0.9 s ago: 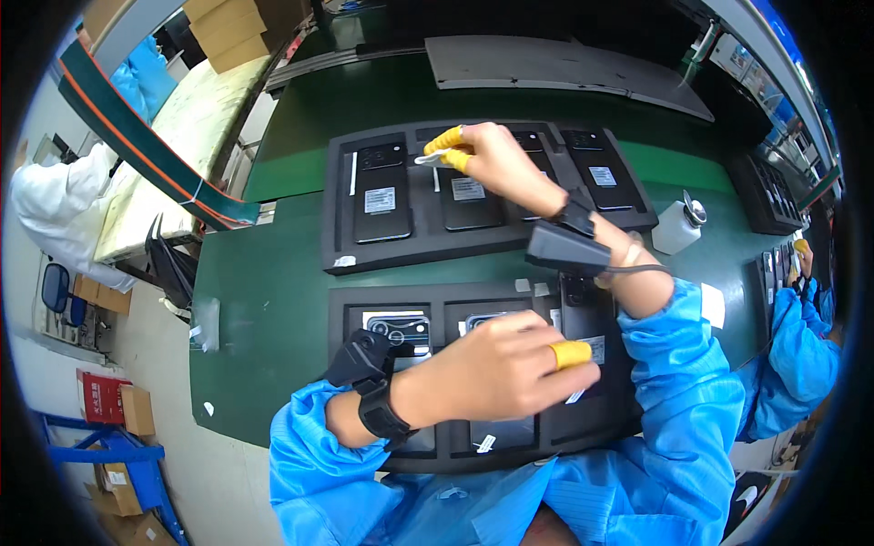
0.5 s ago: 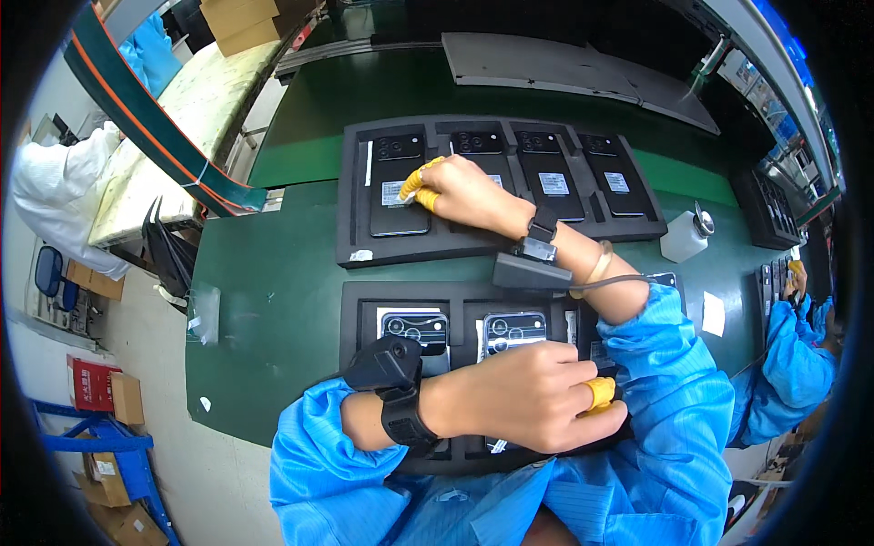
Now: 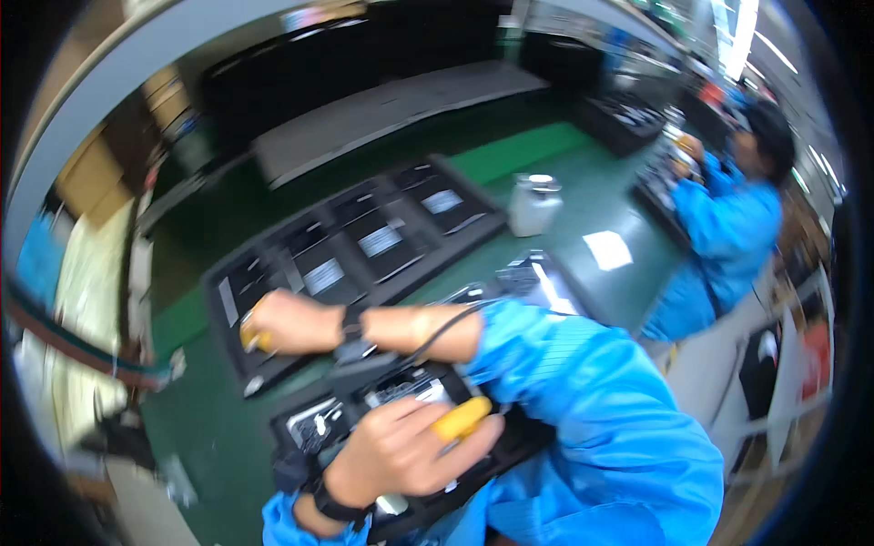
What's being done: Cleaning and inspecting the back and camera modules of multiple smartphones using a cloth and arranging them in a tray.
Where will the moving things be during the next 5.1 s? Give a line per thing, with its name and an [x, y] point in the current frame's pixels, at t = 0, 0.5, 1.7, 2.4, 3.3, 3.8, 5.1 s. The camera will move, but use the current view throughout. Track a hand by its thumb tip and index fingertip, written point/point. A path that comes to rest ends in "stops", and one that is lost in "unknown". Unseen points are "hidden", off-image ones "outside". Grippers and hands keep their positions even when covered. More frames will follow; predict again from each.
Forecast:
crumpled white cleaning cloth: [253, 344] [252, 285] [531, 179] [545, 181] stops
left hand: [463, 441]/[495, 417] [449, 430]/[474, 421] [397, 413]/[409, 393] [384, 406]/[370, 375] [322, 416]/[319, 409] [305, 416]/[306, 414] [337, 380]/[330, 370]
right hand: [261, 342]/[251, 342] [283, 282]/[253, 276] [547, 199]/[548, 167] [516, 316]/[511, 291] [521, 320]/[514, 298] [519, 314]/[507, 294] [519, 330]/[507, 316]

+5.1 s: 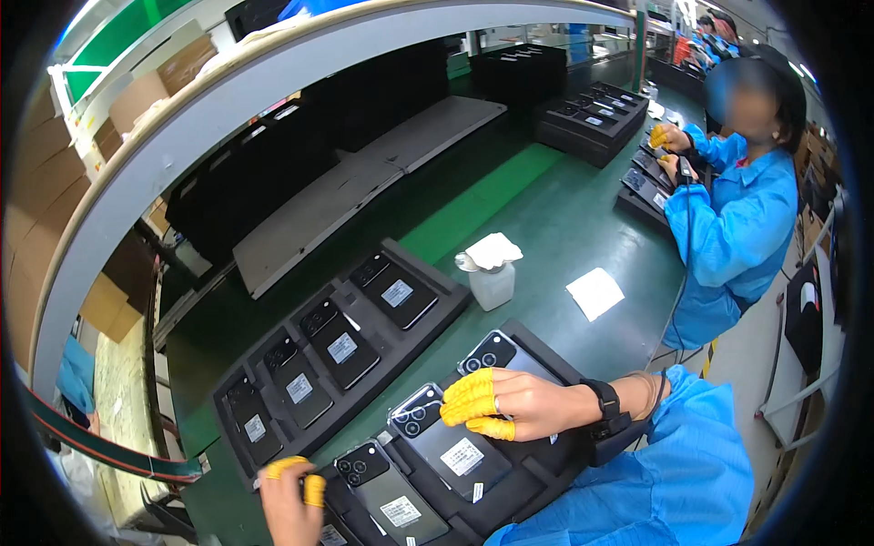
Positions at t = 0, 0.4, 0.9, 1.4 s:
left hand: [316, 479]/[309, 472] [439, 522]/[415, 519] [424, 545]/[397, 531] outside/[398, 543]
right hand: [473, 429]/[454, 419] [463, 436]/[444, 427] [463, 438]/[443, 428] [456, 441]/[437, 433]

